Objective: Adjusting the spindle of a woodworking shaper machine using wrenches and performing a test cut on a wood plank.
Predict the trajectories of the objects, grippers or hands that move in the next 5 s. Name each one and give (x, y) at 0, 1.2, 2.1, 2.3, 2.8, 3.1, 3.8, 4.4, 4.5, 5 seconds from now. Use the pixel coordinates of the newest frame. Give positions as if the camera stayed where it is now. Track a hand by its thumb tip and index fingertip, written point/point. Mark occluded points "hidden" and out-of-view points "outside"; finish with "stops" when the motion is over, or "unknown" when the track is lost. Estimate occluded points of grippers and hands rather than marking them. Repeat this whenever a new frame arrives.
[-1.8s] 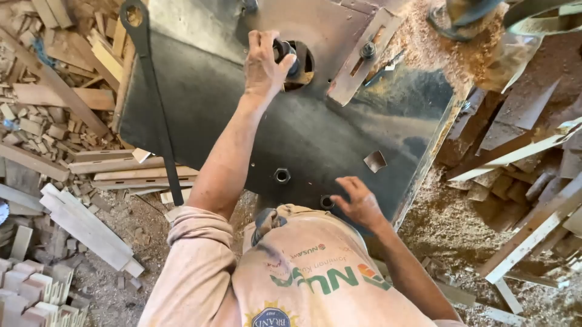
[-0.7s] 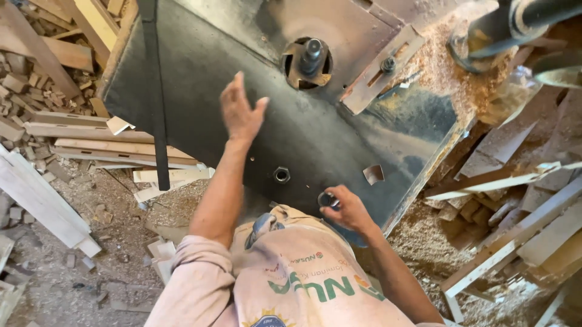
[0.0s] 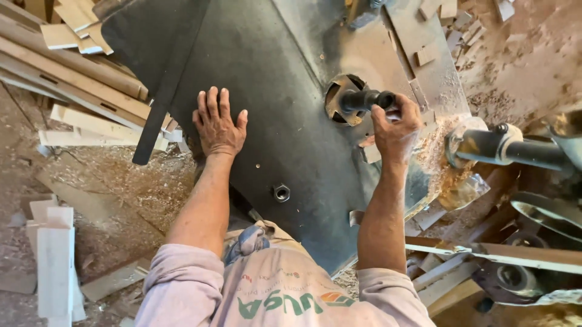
large hex nut: (282, 193) (282, 193) (327, 155) (379, 118) (387, 100) (393, 99) (387, 99) stops
dark metal spacer ring: (386, 100) (357, 104) (357, 104) (357, 104) (357, 104) (357, 104) hidden hidden hidden hidden
right hand: (375, 106)/(393, 98) (289, 196)/(305, 169) (316, 162)/(335, 144) (368, 124)/(391, 107) (377, 114)/(393, 84) (373, 107)/(403, 101) (384, 96)/(398, 100) (390, 94)/(409, 115) (400, 81)/(412, 116) (393, 83)/(404, 112)

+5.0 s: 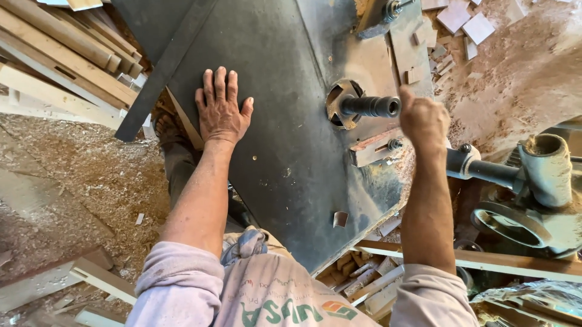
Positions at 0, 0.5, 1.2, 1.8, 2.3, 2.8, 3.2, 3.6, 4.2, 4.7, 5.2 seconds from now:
long black ring wrench: (170, 58) (170, 58) (170, 58) (170, 58) outside outside outside stops
left hand: (250, 100)/(233, 74) (250, 100)/(233, 74) (250, 99)/(233, 73) (231, 106)/(220, 77) (158, 86)/(125, 56) (157, 90)/(153, 93) (151, 85)/(154, 102) (153, 85)/(156, 100) (153, 84)/(156, 101) stops
right hand: (401, 92)/(404, 120) (391, 100)/(398, 119) (392, 98)/(404, 120) (380, 117)/(402, 90) (370, 115)/(399, 93) (370, 115)/(394, 96) (374, 93)/(400, 108) (383, 110)/(398, 99) (383, 80)/(382, 114) (370, 108)/(389, 102) (374, 120)/(387, 91)

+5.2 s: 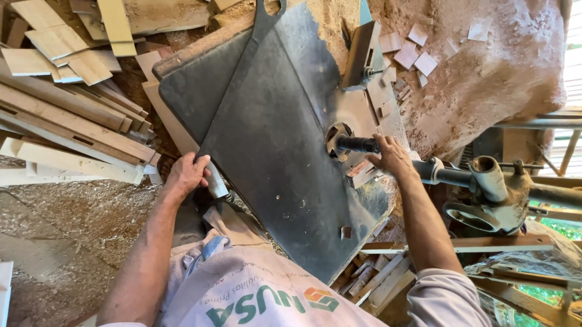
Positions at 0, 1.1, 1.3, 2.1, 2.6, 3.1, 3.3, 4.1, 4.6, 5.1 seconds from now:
long black ring wrench: (232, 84) (265, 111) (304, 119) (399, 213) (401, 211) (401, 212) (399, 214) (371, 230) (355, 220) (368, 225)
left hand: (210, 158)/(210, 172) (227, 198)/(216, 206) (255, 213)/(253, 214) (366, 146)/(363, 141) (358, 142)/(353, 139) (368, 145)/(362, 142) (368, 145)/(362, 142) (308, 132)/(301, 123) (326, 156)/(331, 136) (331, 154)/(332, 129)
right hand: (369, 159)/(374, 136) (264, 136)/(256, 141) (293, 136)/(282, 142) (381, 205)/(377, 218) (386, 203)/(383, 216) (381, 204)/(378, 216) (378, 206)/(375, 219) (354, 227)/(350, 233) (337, 221)/(332, 229) (346, 225)/(347, 237)

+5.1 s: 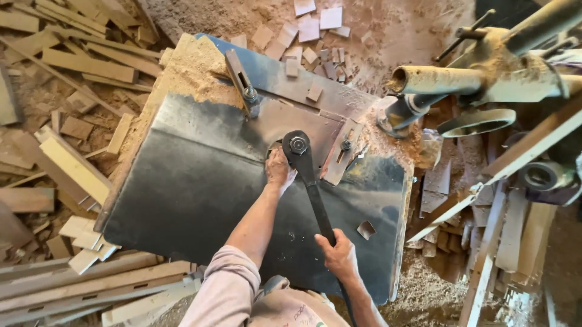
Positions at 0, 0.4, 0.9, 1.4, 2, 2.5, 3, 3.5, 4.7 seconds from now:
long black ring wrench: (325, 227) (367, 206) (383, 164) (382, 163) (381, 169) (397, 169) (396, 186) (393, 196) (379, 200)
left hand: (297, 166)/(280, 146) (296, 167)/(286, 148) (295, 164)/(283, 152) (296, 165)/(284, 151) (295, 164)/(285, 151) (310, 159)/(295, 127) (317, 166)/(305, 137) (316, 167)/(305, 139) (314, 162)/(302, 140)
right hand: (318, 236)/(329, 246) (355, 213)/(370, 218) (367, 171)/(378, 167) (369, 169)/(379, 166) (369, 174)/(381, 174) (403, 176)/(412, 168) (404, 198)/(421, 202) (402, 205)/(418, 214) (389, 220)/(408, 220)

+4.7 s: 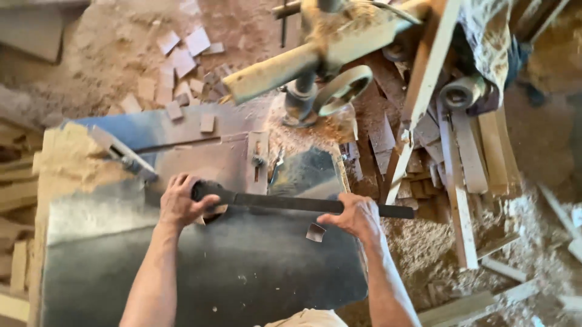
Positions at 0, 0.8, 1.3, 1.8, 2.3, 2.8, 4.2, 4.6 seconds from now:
long black ring wrench: (302, 203) (307, 219) (375, 212) (371, 204) hidden hidden hidden hidden
left hand: (220, 200)/(200, 183) (218, 167)/(226, 155) (199, 184)/(195, 182) (195, 184)/(194, 179) (205, 198)/(173, 193) outside (125, 303)/(94, 321) (121, 302)/(91, 318)
right hand: (319, 220)/(342, 208) (341, 251)/(354, 253) (381, 263)/(388, 272) (367, 242)/(372, 251) (366, 181)/(361, 178) (324, 217)/(330, 206) (137, 177)/(154, 162) (134, 158)/(143, 154)

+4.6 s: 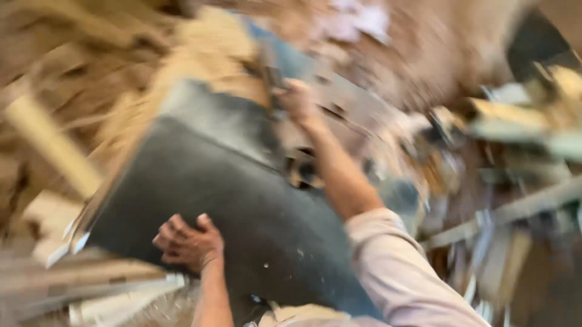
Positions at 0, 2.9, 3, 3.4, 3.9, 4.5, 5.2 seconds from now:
small silver spanner: hidden hidden hidden (433, 213) (410, 202) (379, 187) (279, 127)
right hand: (275, 92)/(282, 93) (402, 210)/(394, 211) (395, 212)/(393, 208) (439, 207)/(442, 205) (401, 193)/(407, 192) (376, 188)/(379, 182) (282, 122)/(281, 118)

